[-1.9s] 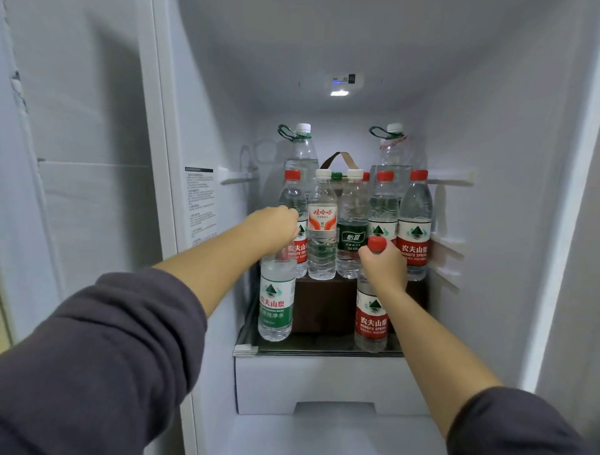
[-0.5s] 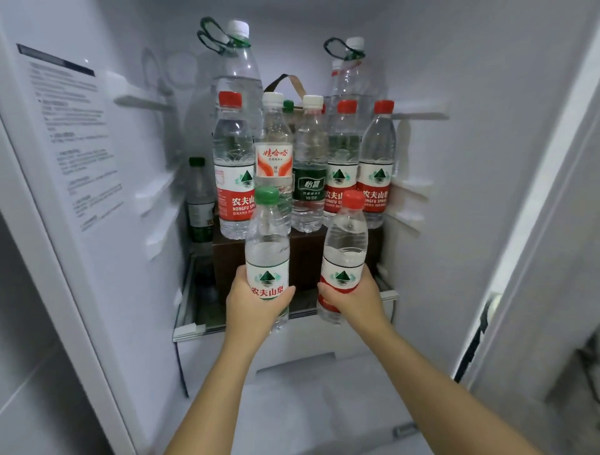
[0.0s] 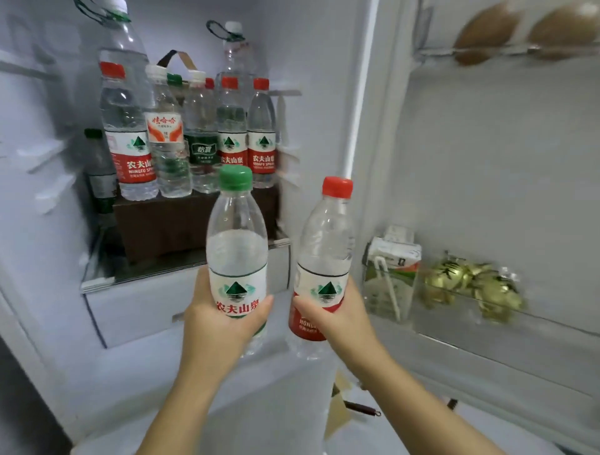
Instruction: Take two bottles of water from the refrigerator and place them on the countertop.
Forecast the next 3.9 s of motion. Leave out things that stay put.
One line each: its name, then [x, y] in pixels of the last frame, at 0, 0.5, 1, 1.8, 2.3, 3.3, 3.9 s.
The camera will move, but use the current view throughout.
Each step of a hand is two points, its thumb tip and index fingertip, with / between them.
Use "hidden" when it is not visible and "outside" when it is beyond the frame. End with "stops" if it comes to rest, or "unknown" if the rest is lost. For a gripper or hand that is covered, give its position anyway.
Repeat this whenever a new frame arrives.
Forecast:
green-capped Nongfu Spring water bottle: [237, 263] outside hidden hidden hidden hidden hidden
red-capped Nongfu Spring water bottle: [322, 267] outside hidden hidden hidden hidden hidden
left hand: [276, 304]/[238, 270] outside unknown
right hand: [293, 304]/[306, 267] outside unknown

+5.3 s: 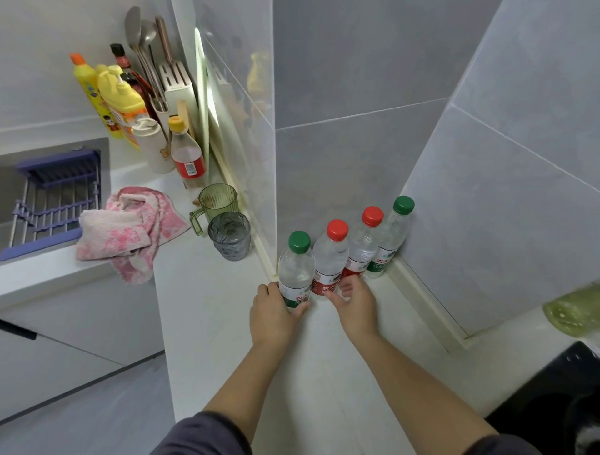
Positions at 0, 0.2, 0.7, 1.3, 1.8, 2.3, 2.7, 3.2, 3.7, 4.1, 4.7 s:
left hand: [307, 299]/[279, 292] [306, 297]/[276, 292] [306, 307]/[272, 303] outside unknown
right hand: [327, 296]/[338, 290] [326, 294]/[339, 289] [328, 298]/[344, 285] outside unknown

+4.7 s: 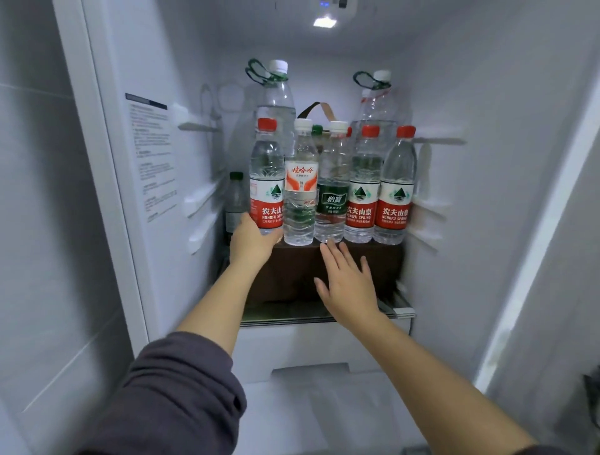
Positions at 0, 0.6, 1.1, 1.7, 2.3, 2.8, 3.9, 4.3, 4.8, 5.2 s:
red-capped Nongfu Spring water bottle: [266, 178] [316, 225] [349, 265] [348, 265] [347, 262] [345, 261] [348, 267] [347, 267] [345, 262] [344, 260]
green-capped Nongfu Spring water bottle: [235, 206] [235, 206] [235, 206] [235, 206] [239, 208] [242, 210] [252, 238] [297, 262] [300, 259] [305, 260]
left hand: [284, 228]/[255, 217] [321, 284]/[303, 258] [293, 295]/[288, 267] [258, 230]/[258, 225] [239, 188]/[241, 174] [236, 192]/[240, 177] [278, 177]/[262, 172] [313, 209]/[300, 206] [313, 288]/[289, 261] [311, 305]/[294, 274]
right hand: [316, 275]/[324, 240] [299, 216]/[307, 192] [329, 250]/[352, 227] [341, 190]/[338, 209] [348, 191]/[344, 214] [346, 190]/[343, 212] [343, 190]/[339, 213] [342, 189]/[338, 210] [336, 247]/[354, 221] [331, 284]/[347, 259]

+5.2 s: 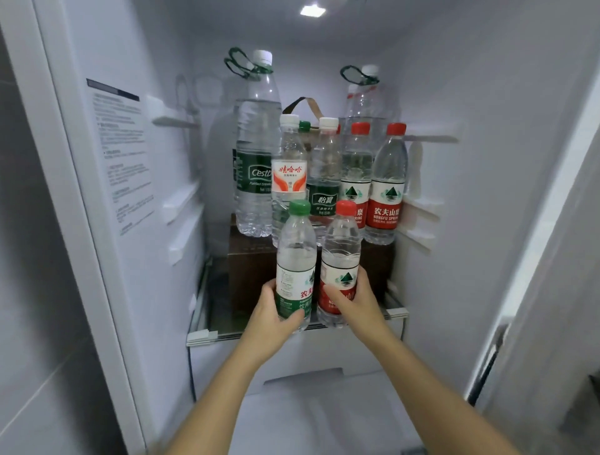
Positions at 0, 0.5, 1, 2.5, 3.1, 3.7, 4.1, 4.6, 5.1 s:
red-capped Nongfu Spring water bottle: [339, 265] [370, 289] outside hidden hidden hidden hidden hidden hidden
green-capped Nongfu Spring water bottle: [296, 265] [310, 280] outside hidden hidden hidden hidden hidden hidden
left hand: [304, 312]/[284, 279] [329, 332]/[309, 295] outside unknown
right hand: [325, 289]/[340, 262] [348, 324]/[362, 293] outside unknown

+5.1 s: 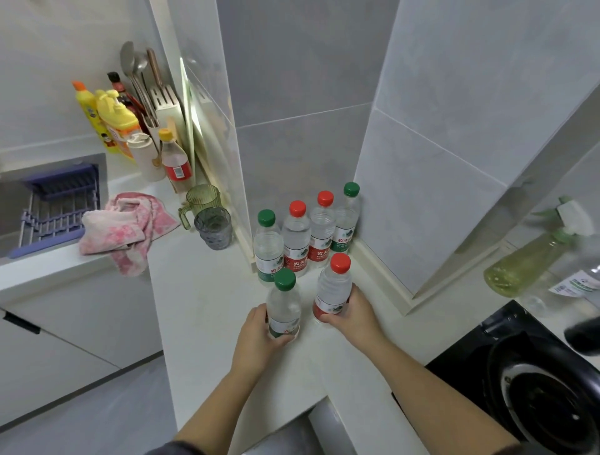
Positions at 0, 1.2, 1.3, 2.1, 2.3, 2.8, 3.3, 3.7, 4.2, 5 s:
red-capped Nongfu Spring water bottle: [333, 289] [367, 242] [365, 238] [361, 241] [361, 241] [361, 241] [361, 241] [361, 241] [361, 241] hidden
green-capped Nongfu Spring water bottle: [283, 305] [338, 247] [338, 247] [337, 249] [335, 250] [335, 250] [335, 250] [335, 250] [335, 250] hidden
left hand: [295, 335]/[279, 313] [337, 276]/[319, 266] [337, 276]/[320, 266] [333, 279]/[314, 273] [302, 288]/[293, 295] [279, 289]/[280, 288] [277, 366]/[240, 323] outside unknown
right hand: [316, 316]/[332, 292] [358, 271]/[367, 261] [357, 269]/[366, 258] [349, 280]/[364, 259] [333, 291]/[348, 281] [328, 281]/[344, 281] [323, 344]/[340, 302] outside/[324, 442] unknown

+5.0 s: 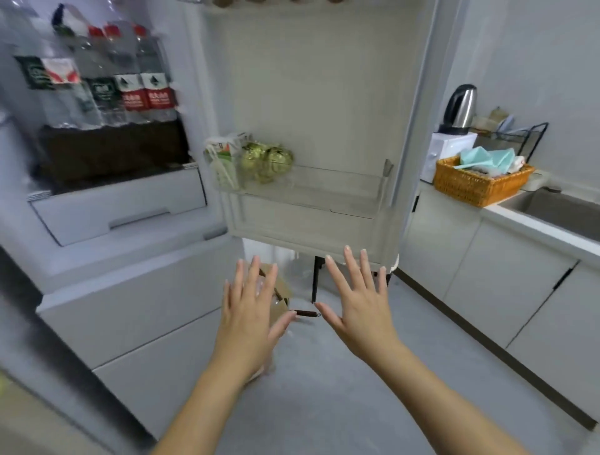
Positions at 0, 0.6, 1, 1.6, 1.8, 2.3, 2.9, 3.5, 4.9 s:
Wahaha water bottle with white cap and red-white label: [66, 77] [66, 77] [66, 77] [66, 77] [66, 77] [70, 80] [41, 81] [44, 82] [36, 72]
left hand: [293, 310]/[272, 264] [172, 256]/[146, 223] [111, 205]/[78, 178] [95, 123]/[62, 98] [92, 107]/[54, 84] [91, 97]/[70, 93] [67, 101]/[38, 93] [69, 103]/[39, 93] [69, 95]/[36, 82]
right hand: [317, 298]/[329, 258] [198, 255]/[205, 219] [134, 200]/[136, 169] [141, 151]/[133, 119] [144, 150]/[133, 117] [133, 147]/[131, 120] [109, 104]/[116, 89] [76, 58]/[96, 40] [96, 100]/[105, 83]

